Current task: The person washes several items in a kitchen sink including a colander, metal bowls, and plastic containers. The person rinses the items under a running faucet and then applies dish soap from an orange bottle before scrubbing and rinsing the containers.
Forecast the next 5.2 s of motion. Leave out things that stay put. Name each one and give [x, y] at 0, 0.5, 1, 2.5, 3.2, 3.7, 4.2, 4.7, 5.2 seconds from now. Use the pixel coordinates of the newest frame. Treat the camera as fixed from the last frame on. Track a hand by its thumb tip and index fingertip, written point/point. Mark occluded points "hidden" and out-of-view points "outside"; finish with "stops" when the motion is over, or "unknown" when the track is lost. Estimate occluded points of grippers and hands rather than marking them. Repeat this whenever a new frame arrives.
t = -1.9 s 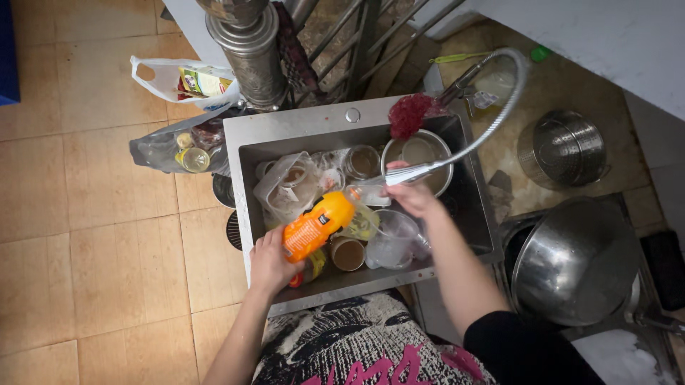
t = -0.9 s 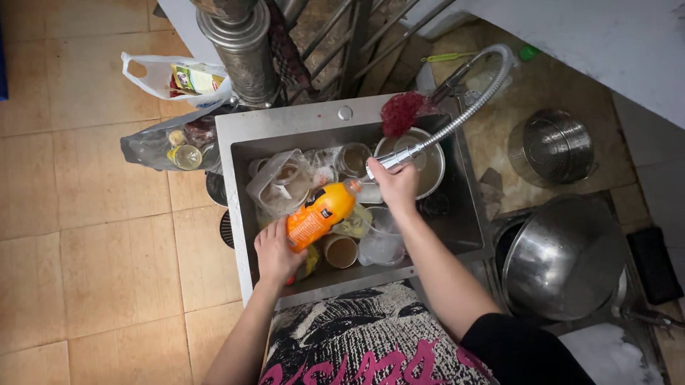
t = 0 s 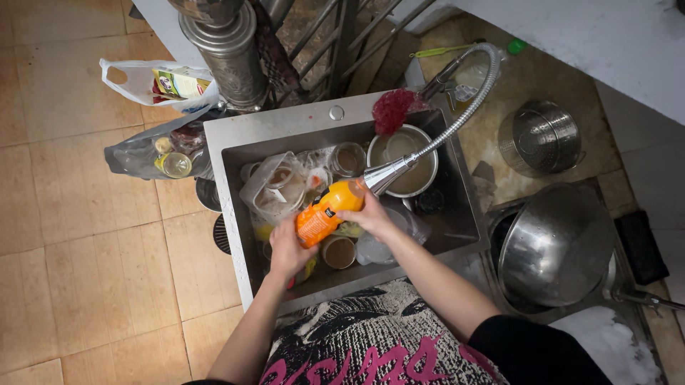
orange plastic bottle: [327, 212] [327, 221] [333, 219] [366, 232] [289, 230] [295, 228] [299, 224] [306, 226] [338, 220]
left hand: [317, 245]/[297, 213] [310, 255]/[291, 220] [273, 246]/[268, 236] [363, 237]/[339, 199] [252, 254]/[245, 248] [260, 255]/[270, 249] [260, 242]/[269, 237] [267, 241]/[277, 236] [251, 212]/[260, 196]
right hand: [338, 216]/[345, 188] [338, 218]/[346, 191] [340, 238]/[344, 198] [361, 222]/[348, 225] [344, 184]/[335, 186] [336, 170]/[331, 171] [339, 196]/[338, 179] [348, 202]/[349, 184] [414, 186]/[405, 184]

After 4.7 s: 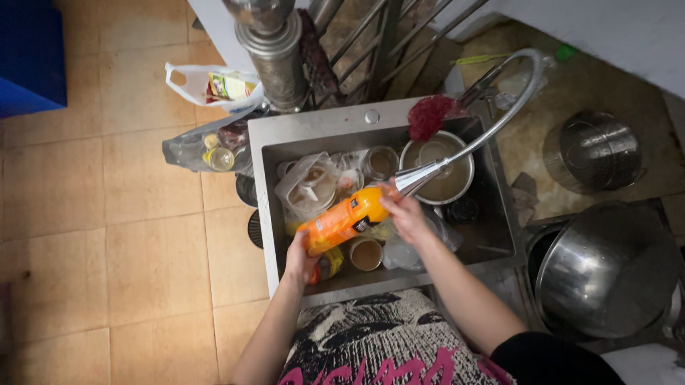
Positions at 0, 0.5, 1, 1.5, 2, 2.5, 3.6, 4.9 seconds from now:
orange plastic bottle: [342, 220] [378, 214] [386, 227] [366, 235] [341, 226] [295, 203] [321, 228] [343, 244]
left hand: [305, 232]/[314, 228] [297, 200]/[305, 186] [271, 221]/[279, 213] [287, 237]/[306, 231] [318, 250]/[281, 211] [309, 232]/[273, 187] [305, 267]/[266, 235] [325, 273]/[320, 233]
right hand: [386, 200]/[388, 182] [457, 187]/[448, 184] [462, 181]/[454, 180] [437, 197]/[429, 192] [408, 193]/[399, 194] [391, 220]/[385, 213] [359, 191]/[354, 189] [381, 209]/[352, 220]

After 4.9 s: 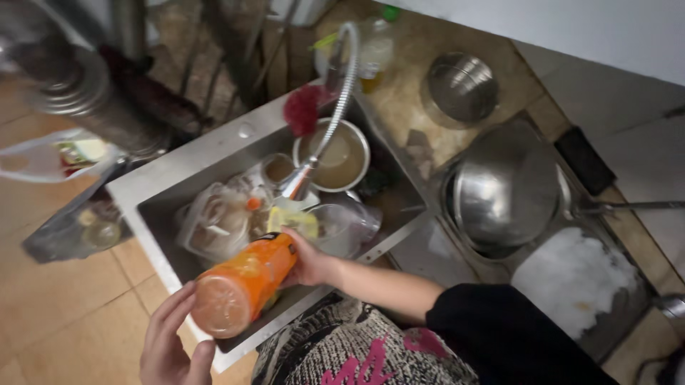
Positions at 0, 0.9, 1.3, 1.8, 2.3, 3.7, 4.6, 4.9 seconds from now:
orange plastic bottle: [246, 282] [232, 288] [247, 286] [240, 326] [323, 254] [277, 262] [255, 257] [259, 258]
red mesh scrubber: [304, 108] [304, 108] [304, 108] [303, 124] [360, 186] [296, 106] [295, 114] [295, 114]
left hand: [210, 333]/[190, 295] [252, 337]/[235, 320] [260, 333]/[233, 332] [219, 373]/[198, 370] [305, 288]/[288, 265] [271, 300]/[249, 293] [233, 294]/[223, 291] [227, 287]/[220, 282]
right hand: [286, 226]/[264, 247] [426, 174]/[422, 171] [397, 157]/[392, 155] [306, 131]/[298, 118] [371, 174]/[356, 167] [312, 118]/[313, 107] [275, 180]/[276, 189] [284, 190]/[285, 197]

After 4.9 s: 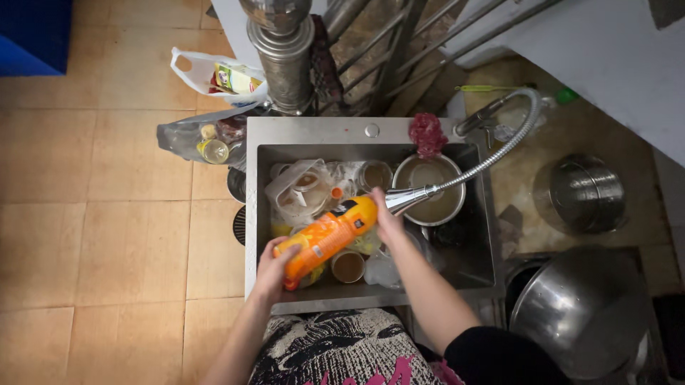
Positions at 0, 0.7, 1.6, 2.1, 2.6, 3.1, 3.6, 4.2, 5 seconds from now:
orange plastic bottle: [326, 237] [311, 240] [331, 241] [339, 242] [341, 240] [361, 262] [377, 259] [386, 233] [370, 222]
left hand: [296, 248]/[288, 239] [279, 251]/[265, 236] [292, 250]/[300, 249] [299, 251]/[306, 250] [298, 252]/[305, 251] [278, 257]/[295, 260] [268, 249]/[278, 244] [267, 253]/[276, 248] [376, 267]/[351, 200]
right hand: [374, 192]/[369, 197] [364, 200]/[359, 201] [381, 209]/[383, 201] [385, 216]/[390, 203] [384, 214]/[391, 201] [431, 229]/[428, 227] [459, 223]/[451, 229] [465, 223]/[454, 225] [341, 247]/[342, 216]

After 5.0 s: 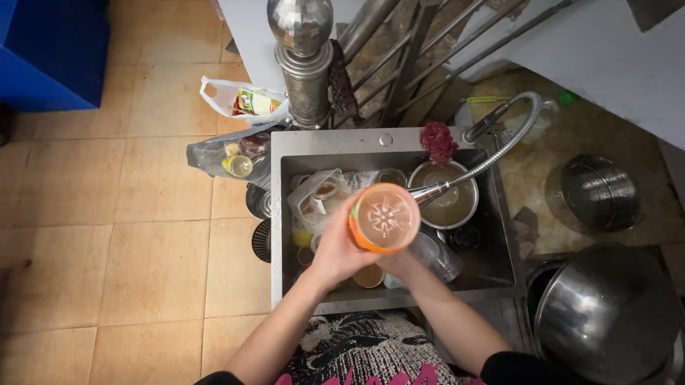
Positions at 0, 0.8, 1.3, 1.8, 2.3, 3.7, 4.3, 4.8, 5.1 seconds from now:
orange plastic bottle: [382, 219] [278, 218] [350, 233] [475, 317] [566, 307] hidden hidden hidden hidden
small orange bottle cap: [352, 201] [352, 201] [352, 201] [352, 201] [352, 201] hidden hidden [388, 216] [389, 249]
large steel bowl: [606, 315] [606, 315] [606, 315] [624, 326] [670, 329] [606, 310] stops
left hand: [391, 255]/[364, 194] [331, 223]/[308, 187] [362, 245]/[342, 207] [495, 345]/[474, 307] [578, 343]/[547, 323] [355, 209]/[354, 208] [397, 208]/[396, 203] [398, 216]/[395, 212] [389, 247]/[389, 241]
right hand: [356, 246]/[356, 215] [423, 240]/[411, 236] [484, 308]/[480, 302] [540, 330]/[537, 329] [611, 370]/[595, 351] [468, 347]/[468, 342] [479, 283]/[476, 276] [455, 197]/[456, 188] [436, 154]/[438, 137]

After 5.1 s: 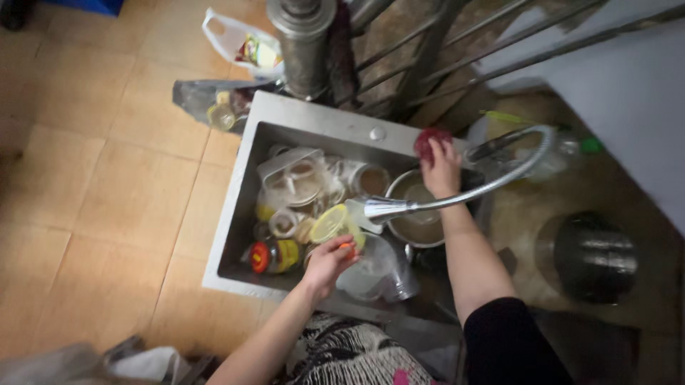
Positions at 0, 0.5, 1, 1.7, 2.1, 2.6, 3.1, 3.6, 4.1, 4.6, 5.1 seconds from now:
small orange bottle cap: [348, 247] [344, 236] [340, 224] hidden hidden [412, 171] [404, 163] [404, 163] [386, 172] [364, 184] [337, 197]
red mesh scrubber: [431, 143] [354, 232] [346, 230] [344, 241] [409, 281] [452, 283] [474, 290] [490, 293] [489, 300] [443, 267] [382, 241]
left hand: [347, 246]/[351, 239] [345, 223]/[353, 218] [332, 229]/[339, 210] [331, 213]/[345, 221] [377, 194]/[387, 201] [383, 192]/[389, 191] [403, 183]/[403, 174] [391, 168]/[381, 169] [394, 168]/[391, 169] [384, 202]/[384, 182] [342, 205]/[345, 192]
right hand: [430, 160]/[436, 142] [360, 225]/[356, 219] [355, 216]/[350, 212] [340, 248]/[342, 236] [423, 278]/[420, 263] [466, 282]/[464, 270] [491, 289]/[483, 272] [503, 290]/[492, 275] [503, 300]/[501, 281] [456, 266]/[453, 251] [404, 231]/[388, 216]

